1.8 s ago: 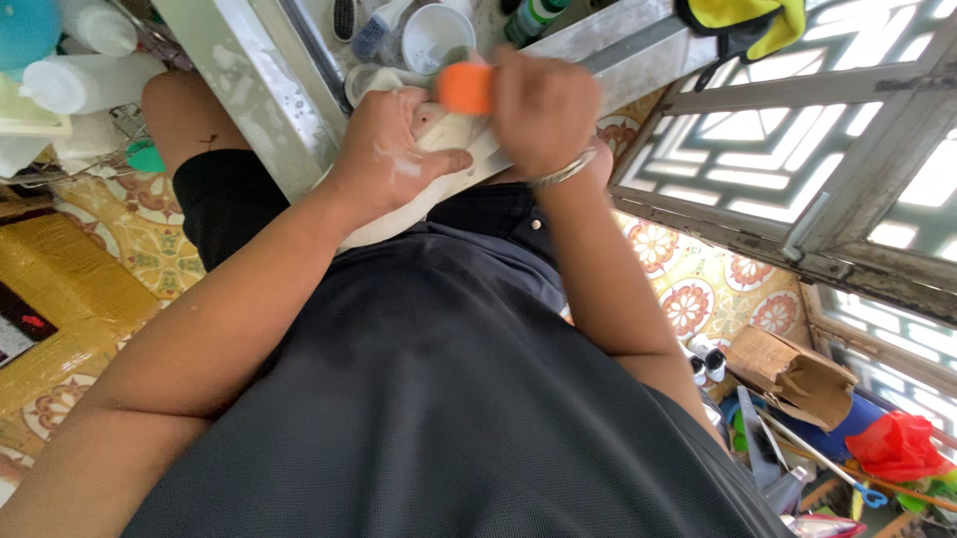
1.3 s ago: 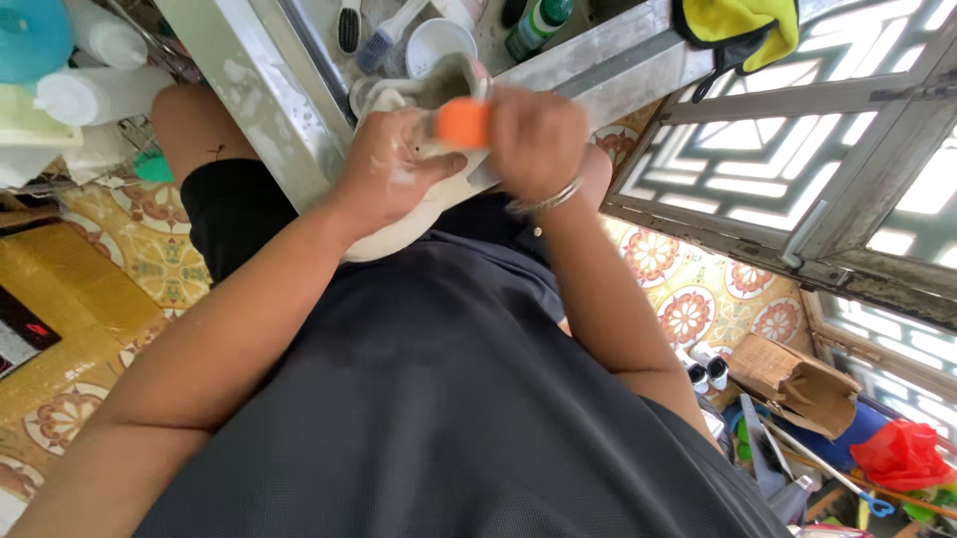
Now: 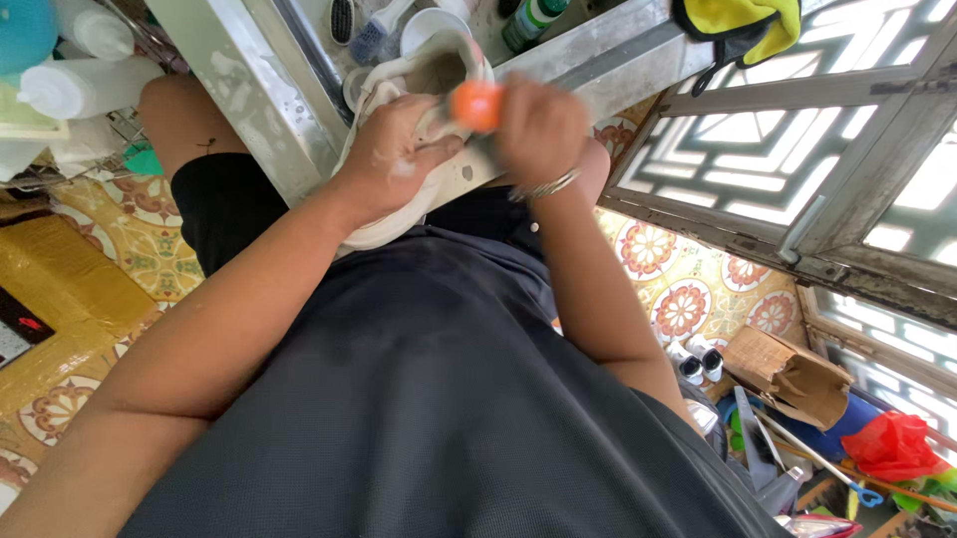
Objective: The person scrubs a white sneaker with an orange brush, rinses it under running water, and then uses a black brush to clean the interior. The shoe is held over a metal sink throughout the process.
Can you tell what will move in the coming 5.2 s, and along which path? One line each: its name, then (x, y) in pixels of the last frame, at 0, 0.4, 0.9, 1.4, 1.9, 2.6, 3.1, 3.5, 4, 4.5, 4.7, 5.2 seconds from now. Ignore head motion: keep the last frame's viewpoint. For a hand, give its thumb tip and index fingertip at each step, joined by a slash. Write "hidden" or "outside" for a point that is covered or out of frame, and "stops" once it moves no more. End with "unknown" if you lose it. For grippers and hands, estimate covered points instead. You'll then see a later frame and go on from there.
white sneaker with pink heel: (411, 142) (409, 138) (406, 137) (392, 127) (384, 135) outside outside outside outside outside outside outside
orange scrub brush: (487, 106) (504, 102) (454, 138) (474, 105) (456, 122) outside outside outside outside outside outside outside
left hand: (457, 150)/(451, 117) (459, 153)/(455, 116) (435, 156)/(455, 133) (349, 177)/(376, 170) (331, 54)/(312, 45) outside outside unknown
right hand: (507, 91)/(515, 78) (526, 69)/(516, 104) (481, 116)/(486, 127) (450, 155)/(464, 119) (421, 180)/(424, 122) outside outside outside outside outside outside outside

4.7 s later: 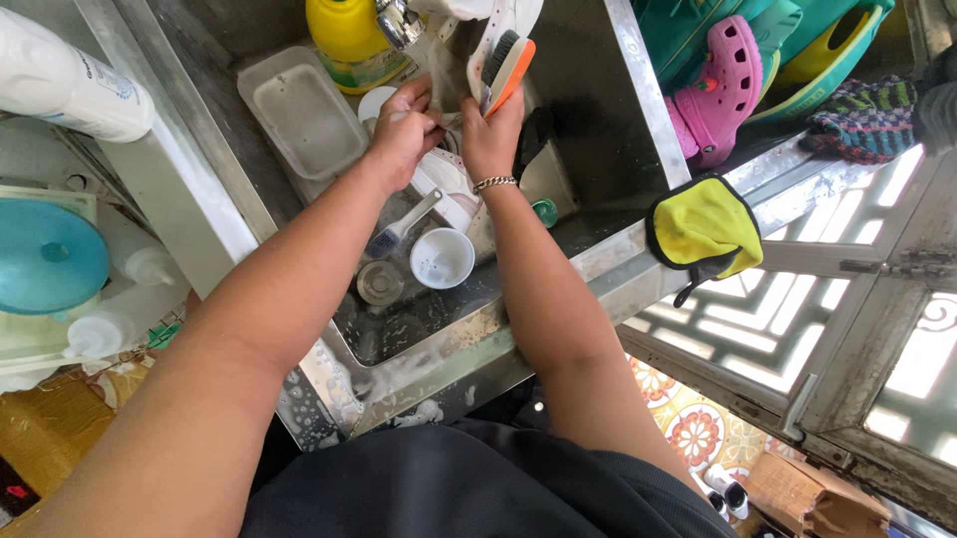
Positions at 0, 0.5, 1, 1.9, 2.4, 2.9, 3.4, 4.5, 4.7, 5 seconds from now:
white sneaker with pink heel: (471, 52) (453, 105) (408, 260) (364, 480) (388, 489) (388, 489) (393, 493) (393, 499) (388, 501) (386, 501)
orange scrub brush: (507, 72) (498, 108) (456, 247) (451, 240) (451, 304) (456, 305) (444, 316) (438, 335) (408, 359) (409, 355)
left hand: (436, 116)/(442, 75) (444, 118)/(445, 101) (410, 190)/(415, 183) (395, 391)/(401, 363) (421, 386)/(415, 385) (407, 403)/(410, 384) (431, 412)/(416, 401) (426, 415)/(415, 406) (428, 415)/(415, 400) (422, 414)/(412, 398)
right hand: (469, 98)/(496, 77) (467, 135)/(481, 130) (438, 282)/(441, 281) (445, 285)/(464, 263) (454, 388)/(467, 369) (458, 353)/(466, 363) (451, 359)/(459, 363) (443, 370)/(452, 363) (430, 382)/(439, 374) (435, 376)/(441, 369)

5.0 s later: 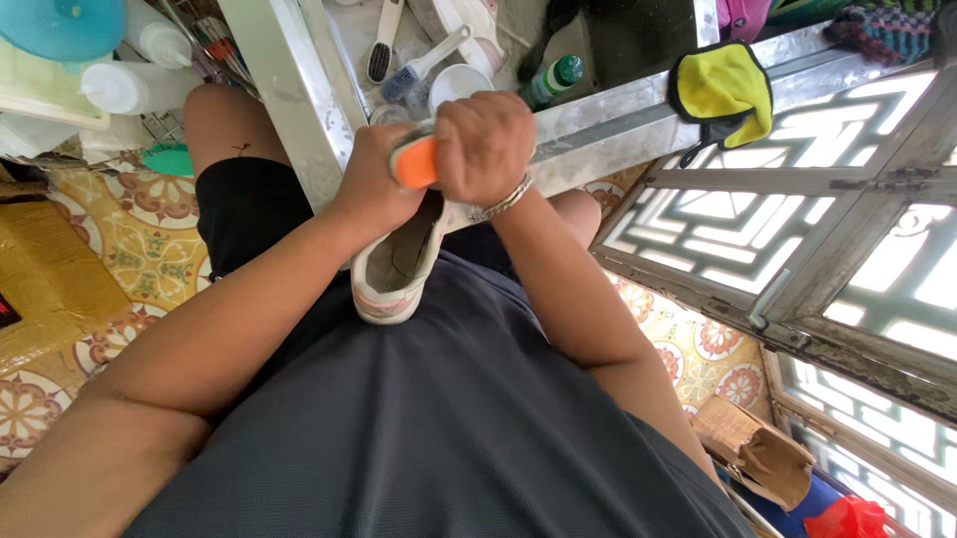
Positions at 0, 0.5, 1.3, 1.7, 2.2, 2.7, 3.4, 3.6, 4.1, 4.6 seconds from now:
white sneaker with pink heel: (399, 242) (402, 238) (405, 236) (400, 239) (400, 200) (433, 89) (493, 24) (501, 18) (502, 21) (501, 28)
orange scrub brush: (425, 160) (439, 144) (472, 124) (422, 159) (387, 89) (352, 21) stops
left hand: (444, 160)/(436, 145) (443, 158)/(430, 154) (432, 154)/(425, 145) (429, 157)/(429, 141) (425, 103)/(427, 104) outside outside outside outside outside
right hand: (462, 117)/(467, 118) (471, 113)/(475, 128) (479, 100)/(480, 120) (463, 118)/(471, 125) (441, 85)/(447, 78) (434, 53)/(430, 2) outside outside outside outside

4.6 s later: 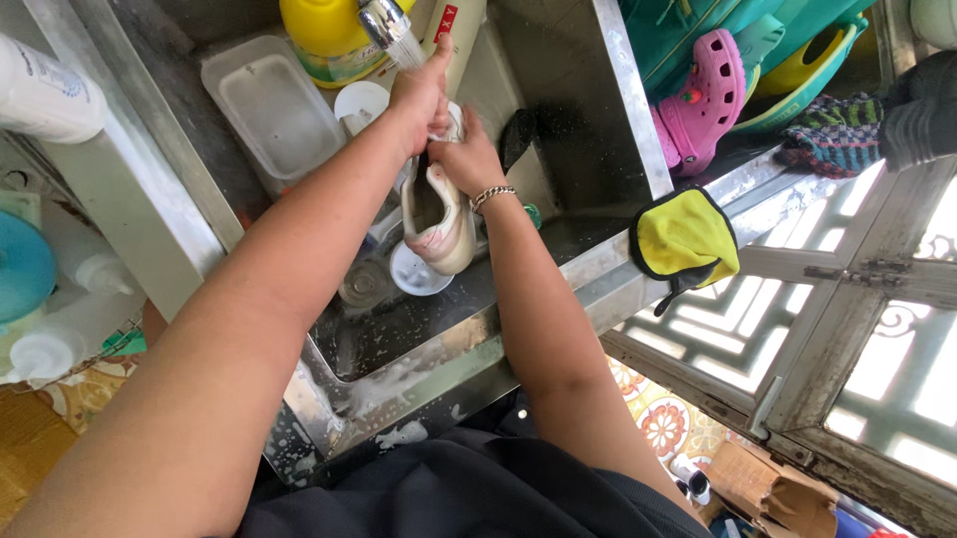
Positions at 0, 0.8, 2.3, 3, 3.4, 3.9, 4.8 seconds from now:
white sneaker with pink heel: (440, 197) (439, 194) (436, 176) (432, 182) (435, 151) (439, 116) (439, 114)
left hand: (440, 37)/(430, 88) (429, 42)/(435, 72) (454, 75)/(457, 59) (429, 32)/(437, 62) (421, 58)/(443, 81) (413, 107)/(432, 123) (431, 122)/(427, 93)
right hand: (433, 151)/(470, 105) (436, 147)/(471, 100) (446, 136)/(489, 94) (427, 137)/(471, 78) (438, 121)/(493, 66) (447, 103)/(510, 38) (453, 116)/(512, 43)

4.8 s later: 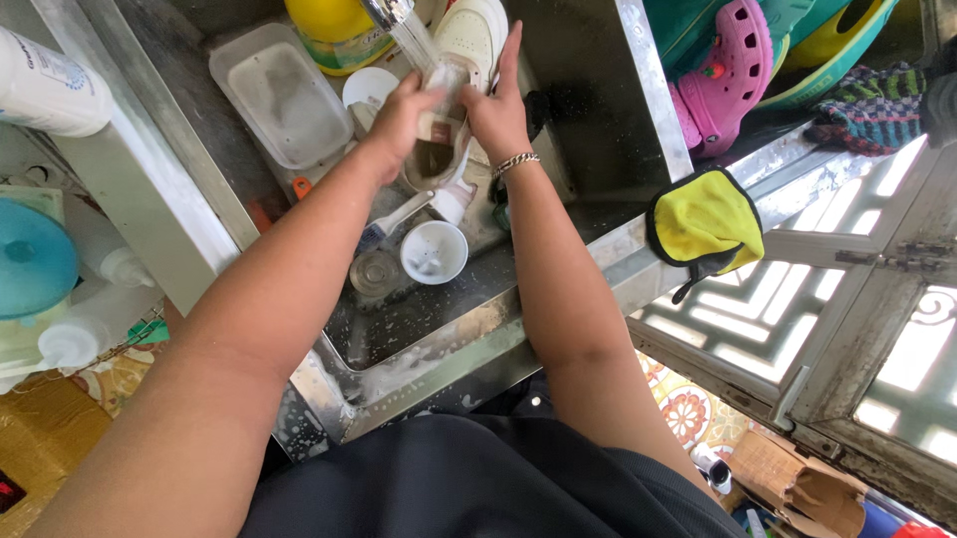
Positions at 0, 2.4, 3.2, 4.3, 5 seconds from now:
white sneaker with pink heel: (452, 93) (600, 36) (344, 190) (386, 156) (346, 230)
black long-handled brush: (535, 114) (535, 114) (535, 114) (523, 116) (430, 218)
left hand: (443, 101)/(440, 72) (458, 7)/(458, 0) (294, 175)/(361, 167) (357, 180)/(351, 128) (267, 195)/(375, 197)
right hand: (465, 95)/(525, 18) (592, 25)/(650, 5) (378, 175)/(377, 158) (518, 125)/(522, 92) (442, 258)/(441, 244)

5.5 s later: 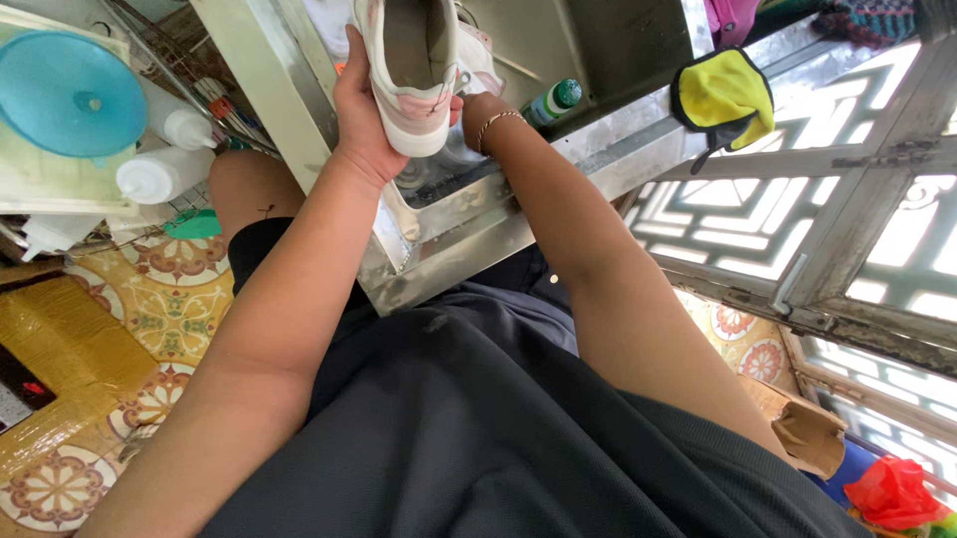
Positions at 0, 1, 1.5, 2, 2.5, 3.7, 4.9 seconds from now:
white sneaker with pink heel: (413, 67) (418, 67) (422, 76) (418, 67) (461, 93) (461, 96) (441, 88)
black long-handled brush: (473, 113) (495, 118) (469, 147) (533, 117) (500, 100) (515, 104) (484, 95)
left hand: (341, 28)/(431, 44) (353, 30)/(421, 20) (363, 36)/(427, 30) (361, 36)/(419, 22) (419, 46)/(479, 58) (428, 48)/(475, 59) (414, 41)/(454, 52)
right hand: (474, 140)/(466, 119) (519, 138)/(514, 131) (493, 147)/(499, 132) (571, 137)/(566, 113) (497, 121)/(500, 105) (504, 99)/(501, 79) (499, 118)/(502, 115)

